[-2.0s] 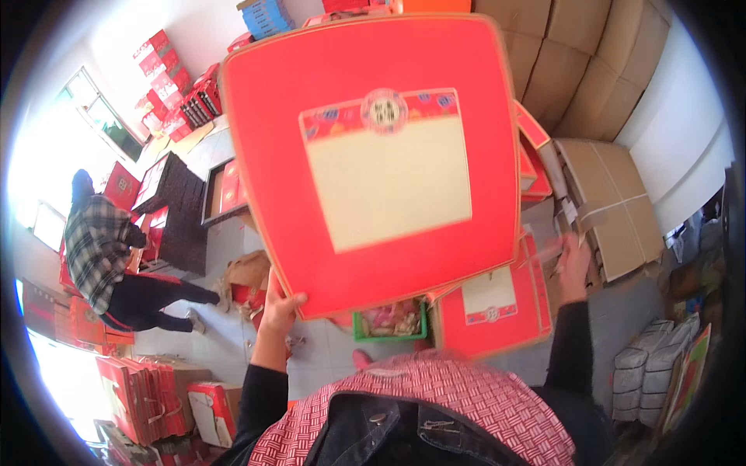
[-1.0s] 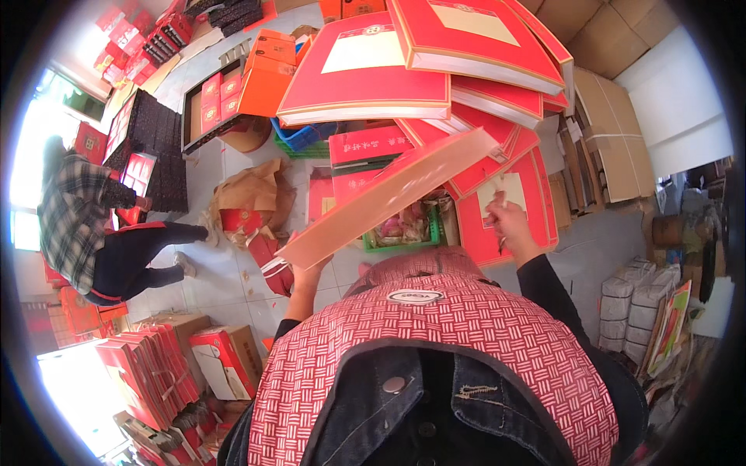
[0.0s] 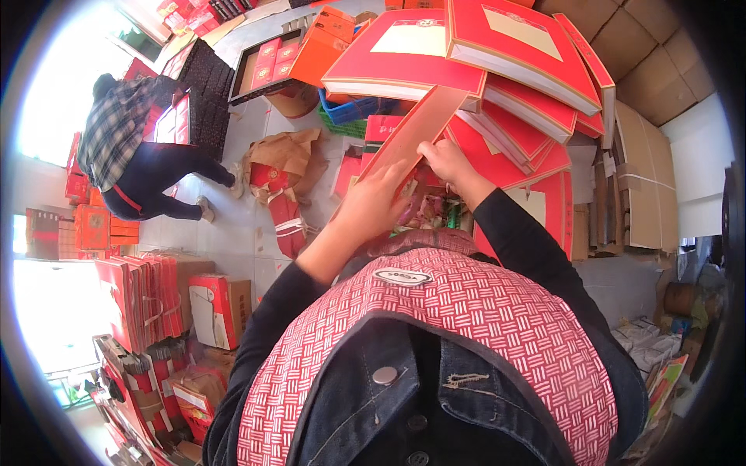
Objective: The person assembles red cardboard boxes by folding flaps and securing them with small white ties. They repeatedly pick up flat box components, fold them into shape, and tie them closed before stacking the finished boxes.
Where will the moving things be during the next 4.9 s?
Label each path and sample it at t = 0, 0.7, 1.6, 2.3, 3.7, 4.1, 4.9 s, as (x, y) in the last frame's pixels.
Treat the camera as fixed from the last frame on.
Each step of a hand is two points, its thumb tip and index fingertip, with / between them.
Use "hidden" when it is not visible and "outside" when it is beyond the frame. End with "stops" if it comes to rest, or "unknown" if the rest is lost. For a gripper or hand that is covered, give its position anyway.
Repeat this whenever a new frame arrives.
red paper gift bag: (406, 151) (409, 150) (403, 157) (407, 161) (412, 152) (421, 150) (444, 143)
cream ribbon handle: hidden (437, 157) (577, 181) (425, 172) (432, 162) (440, 150) (453, 175)
cream ribbon handle: hidden (432, 155) (410, 164) (415, 144) (425, 145) (434, 172) (434, 193)
left hand: (398, 194)/(407, 168) (410, 160)/(409, 162) (397, 159)/(392, 157) (409, 141)/(403, 135) (425, 142)/(430, 144) (421, 138)/(431, 138) (467, 140)/(467, 146)
right hand: (420, 147)/(423, 161) (461, 156)/(459, 163) (633, 178)/(630, 177) (430, 138)/(427, 140) (440, 145)/(442, 143) (453, 154)/(449, 154) (456, 159)/(457, 158)

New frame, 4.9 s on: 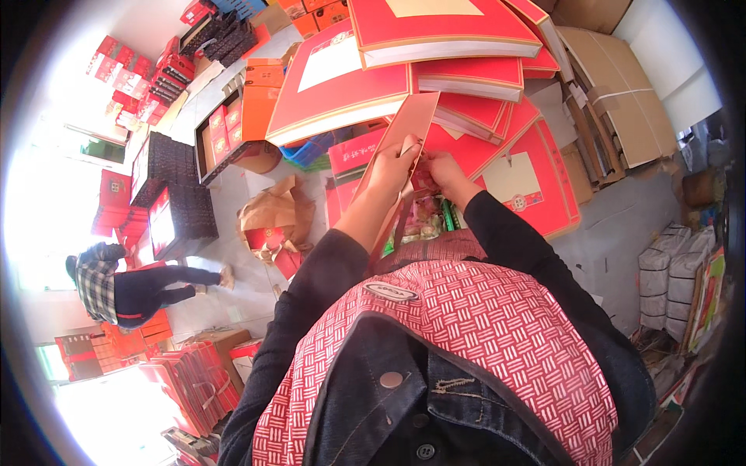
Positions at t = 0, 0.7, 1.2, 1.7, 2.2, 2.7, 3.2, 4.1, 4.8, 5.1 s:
red paper gift bag: (396, 157) (402, 169) (364, 193) (304, 231) (331, 208) (337, 196) (336, 187) (330, 191) (337, 181) (336, 188)
cream ribbon handle: (421, 181) (435, 191) (440, 183) (433, 191) (395, 104) (337, 171) (338, 163) (338, 157) (343, 152) (344, 150)
cream ribbon handle: (404, 210) (374, 215) (353, 219) (304, 255) (346, 235) (362, 246) (357, 242) (348, 212) (381, 221) (375, 225)
left hand: (417, 145)/(420, 150) (408, 191)/(407, 199) (351, 241)/(343, 225) (299, 272)/(299, 266) (304, 227)/(310, 234) (348, 240)/(345, 226) (343, 228)/(338, 222) (353, 220)/(346, 211) (356, 212)/(357, 206) (347, 197)/(354, 192)
right hand: (418, 163)/(419, 163) (429, 165)/(424, 168) (470, 216)/(471, 217) (516, 208)/(523, 216) (492, 53)/(476, 50) (362, 209)/(359, 206) (345, 209)/(344, 207) (356, 201)/(357, 202) (352, 191)/(351, 193) (352, 178)/(363, 195)

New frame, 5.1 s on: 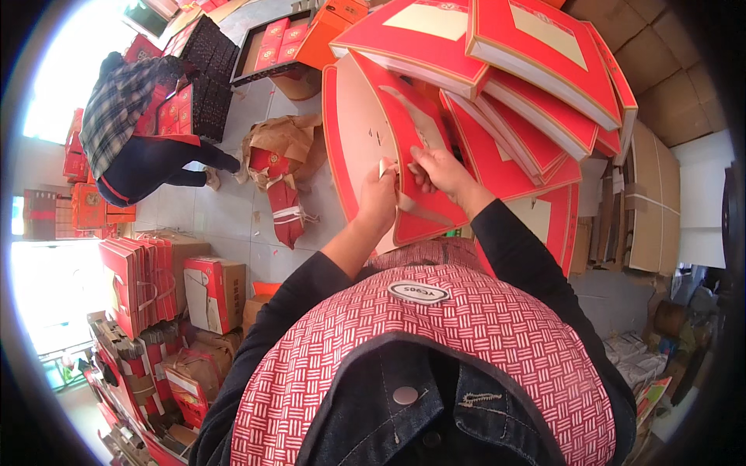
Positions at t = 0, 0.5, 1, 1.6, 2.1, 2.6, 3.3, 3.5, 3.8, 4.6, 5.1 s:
red paper gift bag: (387, 151) (385, 145) (392, 140) (433, 139) (450, 131) (460, 122) (416, 152) (392, 175) (392, 156) (404, 170) (403, 168)
cream ribbon handle: (417, 121) (427, 123) (434, 121) hidden hidden hidden hidden hidden hidden hidden hidden
cream ribbon handle: (410, 206) (409, 203) (427, 200) (400, 203) (305, 192) (473, 177) (504, 223) (470, 191) (426, 162) (423, 185) (425, 182)
left hand: (396, 167)/(406, 165) (405, 165)/(410, 159) (427, 167)/(430, 164) (346, 144)/(357, 147) (359, 134)/(372, 141) (451, 149)/(450, 147) (422, 155)/(425, 151) (392, 151)/(393, 145) (396, 144)/(402, 126) (412, 135)/(416, 117) (414, 140)/(418, 123)
right hand: (412, 151)/(414, 172) (430, 152)/(444, 163) (447, 145)/(441, 154) (481, 142)/(473, 146) (532, 118)/(535, 116) (496, 176)/(496, 187) (504, 195)/(490, 190) (475, 182)/(463, 180) (431, 140)/(430, 137) (429, 130)/(433, 127) (433, 131)/(433, 134)

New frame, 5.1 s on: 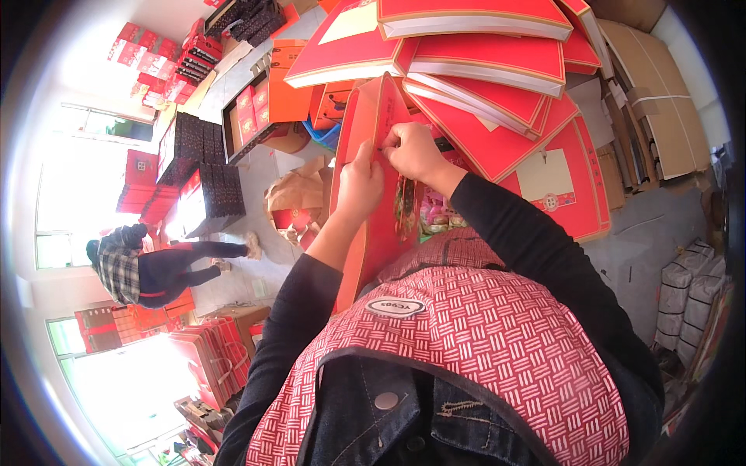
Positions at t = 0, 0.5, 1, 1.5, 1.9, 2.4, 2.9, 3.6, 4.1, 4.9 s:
red paper gift bag: (375, 192) (373, 185) (375, 173) (381, 164) (385, 160) (364, 169) (389, 162) (392, 163) (398, 160) (399, 158)
cream ribbon handle: (402, 196) (404, 189) (403, 187) (410, 169) (413, 163) hidden hidden hidden hidden hidden
left hand: (374, 163)/(372, 145) (378, 160)/(375, 147) (383, 159)/(379, 144) (372, 143)/(386, 137) (396, 137)/(402, 138) (392, 143)/(391, 150) (397, 148)/(396, 147) (406, 158)/(410, 165) (408, 149)/(412, 150) (411, 169)/(407, 169)
right hand: (388, 145)/(390, 148) (388, 149)/(387, 149) (393, 149)/(396, 144) (401, 142)/(402, 145) (409, 133)/(407, 146) (399, 138)/(402, 150) (419, 144)/(414, 161) (422, 153)/(418, 162) (427, 150)/(419, 158) (429, 138)/(421, 145)

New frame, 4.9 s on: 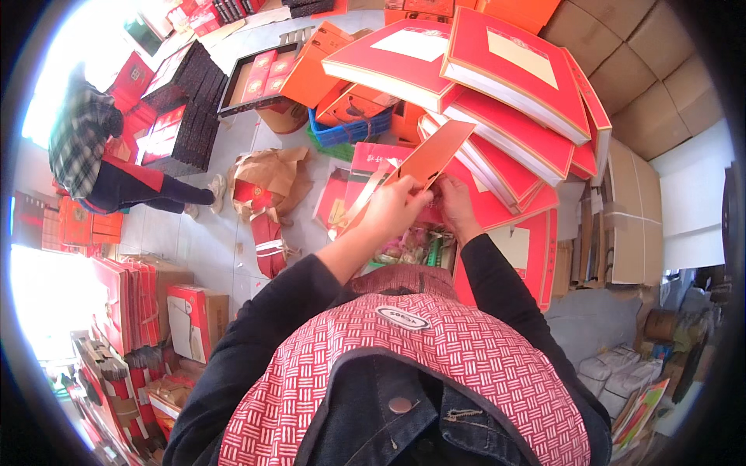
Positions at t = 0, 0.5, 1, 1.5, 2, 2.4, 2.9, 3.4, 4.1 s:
red paper gift bag: (410, 181) (371, 187) (359, 222) (340, 198) (336, 198) (342, 192) (342, 197) (349, 194) (356, 197)
cream ribbon handle: hidden (432, 192) (558, 194) (409, 185) (378, 178) (376, 174) (379, 176) (383, 189) (395, 186)
left hand: (423, 195)/(417, 193) (379, 176)/(378, 173) (340, 243)/(335, 241) (324, 201)/(322, 211) (318, 239)/(318, 244) (323, 229)/(326, 237) (330, 232)/(330, 229) (345, 247)/(344, 227) (348, 243)/(349, 235)
right hand: (440, 175)/(430, 179) (463, 237)/(456, 246) (579, 213)/(572, 209) (468, 188)/(462, 182) (350, 232)/(352, 235) (343, 229)/(342, 230) (343, 225)/(344, 223) (355, 233)/(354, 234) (355, 231)/(355, 233)

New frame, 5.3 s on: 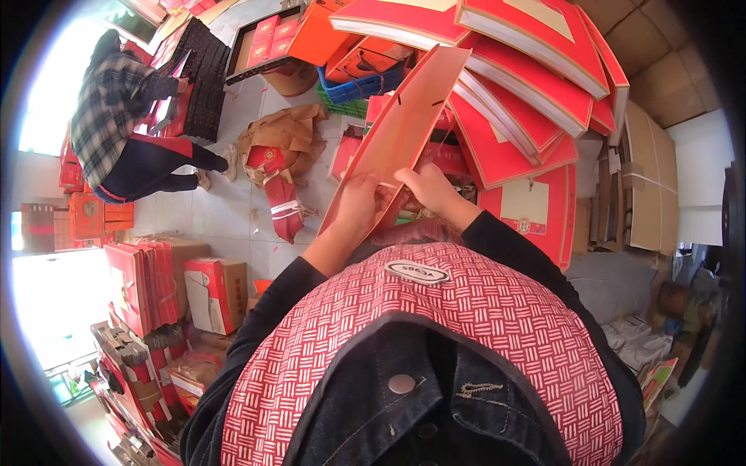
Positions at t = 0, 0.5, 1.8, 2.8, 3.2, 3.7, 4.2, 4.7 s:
red paper gift bag: (396, 140) (401, 139) (409, 146) (367, 161) (265, 270) (228, 328) (223, 341) (242, 333)
cream ribbon handle: (441, 142) (434, 140) hidden (446, 152) (293, 259) (239, 325) (211, 327) (224, 313)
left hand: (378, 174)/(385, 180) (403, 184)/(406, 179) (407, 183)/(405, 185) (373, 193)/(363, 183) (264, 294)/(261, 290) (229, 345)/(229, 343) (245, 340)/(236, 340) (299, 306)/(294, 304)
right hand: (400, 160)/(403, 188) (415, 157)/(418, 167) (423, 168)/(428, 176) (444, 160)/(451, 167) (395, 178)/(390, 188) (348, 246)/(353, 251) (336, 236)/(340, 242) (422, 235)/(424, 241)

